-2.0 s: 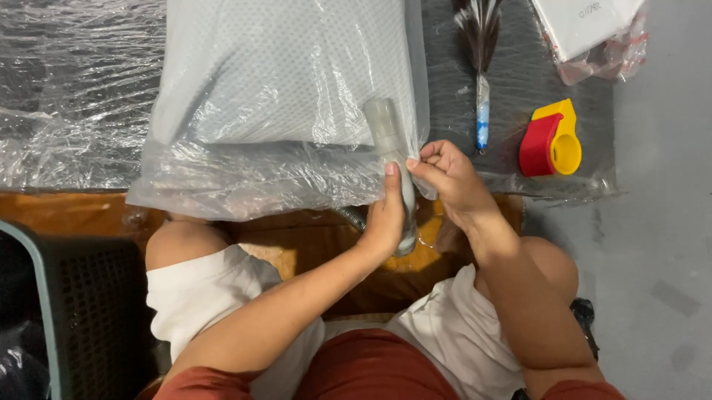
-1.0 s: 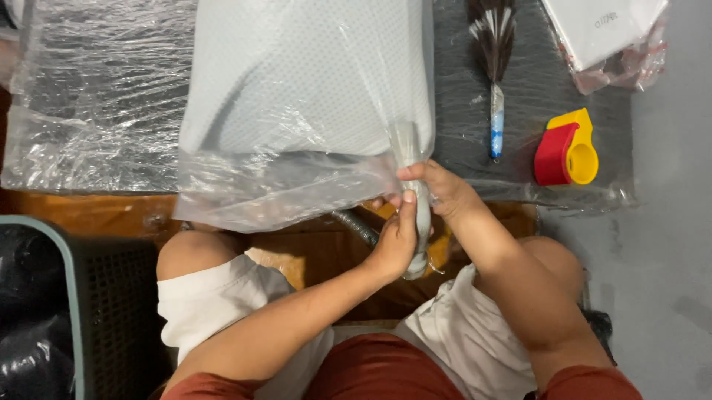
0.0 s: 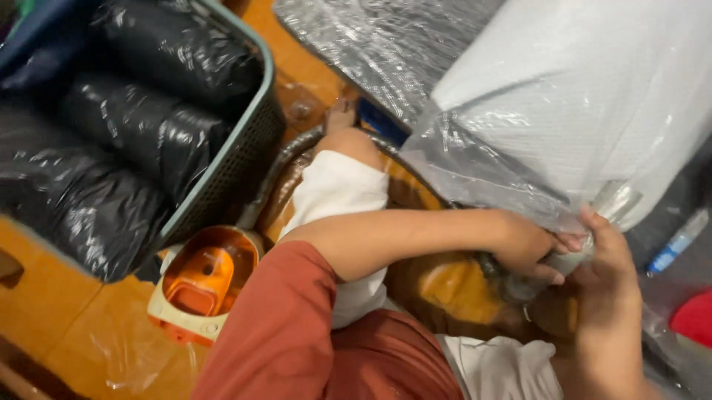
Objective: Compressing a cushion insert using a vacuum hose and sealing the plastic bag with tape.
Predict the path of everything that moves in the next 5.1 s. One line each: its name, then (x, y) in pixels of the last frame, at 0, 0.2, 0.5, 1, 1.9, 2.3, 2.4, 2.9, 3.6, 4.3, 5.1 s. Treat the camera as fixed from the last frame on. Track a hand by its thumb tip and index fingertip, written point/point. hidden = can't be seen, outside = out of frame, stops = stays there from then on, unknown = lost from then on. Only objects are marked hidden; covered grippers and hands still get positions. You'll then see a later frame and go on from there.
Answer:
white cushion in clear plastic bag: (578, 100) (553, 120) (524, 131) (516, 127) (605, 96) (615, 109) (636, 98) (626, 99) (603, 102) (593, 108) (589, 111)
vacuum hose with grey nozzle: (562, 263) (555, 270) (549, 275) (556, 268) (560, 307) (559, 307) (558, 301) (556, 277) (555, 271) stops
left hand: (566, 282)/(570, 251) (528, 262)/(534, 251) (275, 193)/(255, 199) (214, 324)/(191, 313) (210, 264)/(190, 255) (513, 145)/(500, 99) (652, 149)/(667, 64) (661, 105)/(629, 73) (627, 117)/(660, 37) (623, 120)/(652, 46) (618, 121)/(645, 49)
right hand: (585, 206)/(571, 224) (579, 209)/(558, 202) (587, 210)/(587, 222) (599, 213)/(603, 222) (561, 249)/(558, 257) (551, 254)/(551, 255) (549, 253)/(549, 250) (537, 247)/(541, 249) (532, 243)/(540, 259) stops

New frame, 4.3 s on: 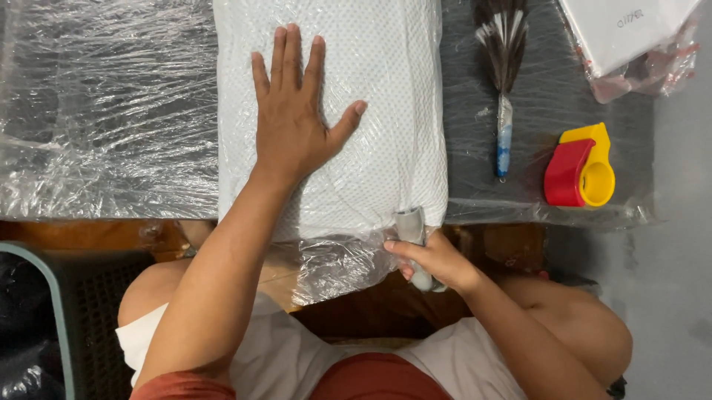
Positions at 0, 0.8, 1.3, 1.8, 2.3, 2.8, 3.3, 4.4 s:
left hand: (364, 102)/(319, 38) (363, 103)/(321, 40) (364, 105)/(323, 43) (363, 105)/(323, 44) (363, 106)/(324, 46) (363, 107)/(325, 49) (364, 106)/(326, 51) (363, 107)/(327, 56)

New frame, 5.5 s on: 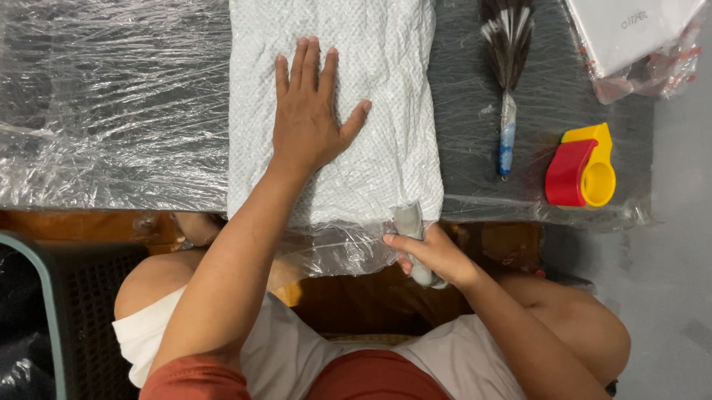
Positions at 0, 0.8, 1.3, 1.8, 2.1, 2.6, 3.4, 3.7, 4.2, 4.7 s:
white cushion in clear plastic bag: (333, 111) (333, 111) (332, 113) (332, 114) (331, 115) (332, 115) (350, 85) (343, 92) stops
vacuum hose with grey nozzle: (416, 254) (416, 255) (416, 254) (415, 254) (415, 254) (415, 253) (418, 272) (414, 274) stops
left hand: (369, 101)/(333, 50) (368, 101)/(334, 51) (368, 101)/(334, 52) (367, 101)/(334, 53) (367, 100)/(334, 53) (368, 100)/(335, 54) (377, 137)/(329, 75) (391, 141)/(352, 70) stops
right hand: (383, 239)/(402, 249) (383, 238)/(401, 250) (384, 238)/(401, 248) (384, 237)/(399, 247) (383, 237)/(399, 247) (382, 236)/(401, 252) (384, 252)/(400, 275) (380, 251)/(399, 266) (378, 250)/(391, 263) (377, 251)/(393, 258)

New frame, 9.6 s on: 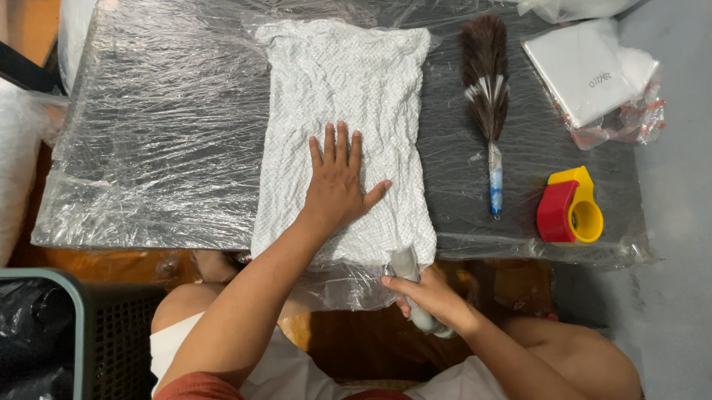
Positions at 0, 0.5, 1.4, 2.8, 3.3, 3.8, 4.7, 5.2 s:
white cushion in clear plastic bag: (343, 146) (343, 146) (343, 147) (343, 148) (343, 148) (344, 148) (349, 169) (350, 169)
right hand: (382, 280)/(399, 293) (381, 280)/(400, 294) (382, 279)/(399, 292) (383, 279)/(394, 293) (383, 279)/(393, 291) (384, 278)/(393, 288) (386, 279)/(406, 302) (386, 285)/(411, 313)

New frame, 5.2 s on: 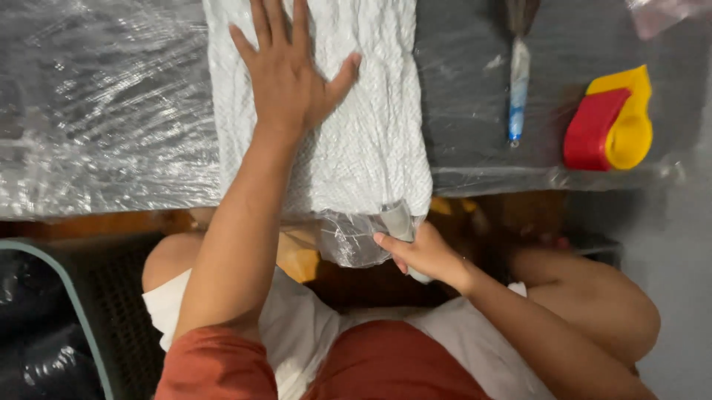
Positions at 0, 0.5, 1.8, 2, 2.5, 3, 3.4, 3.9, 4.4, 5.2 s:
white cushion in clear plastic bag: (319, 100) (317, 66) (303, 79) (299, 90) (297, 109) (305, 86) (309, 74) (326, 64) (331, 111) (336, 108)
vacuum hose with grey nozzle: (409, 249) (411, 255) (397, 258) (385, 264) (376, 280) (377, 276) (377, 271) (377, 296) (345, 270) (395, 196)
left hand: (358, 52)/outside (402, 111)/(346, 32) (313, 174)/(301, 179) (312, 190)/(302, 194) (366, 240)/(391, 278) (377, 247)/(383, 265) (384, 256)/(388, 274) (385, 292)/(384, 301) (318, 251)/(342, 259) (361, 199)/(372, 203)
right hand: (375, 237)/(404, 266) (376, 235)/(398, 261) (355, 216)/(357, 220) (340, 239)/(347, 227) (343, 222)/(347, 218) (341, 205)/(349, 206) (352, 186)/(354, 192) (395, 150)/(393, 157) (387, 169)/(387, 165) (395, 170)/(376, 149)

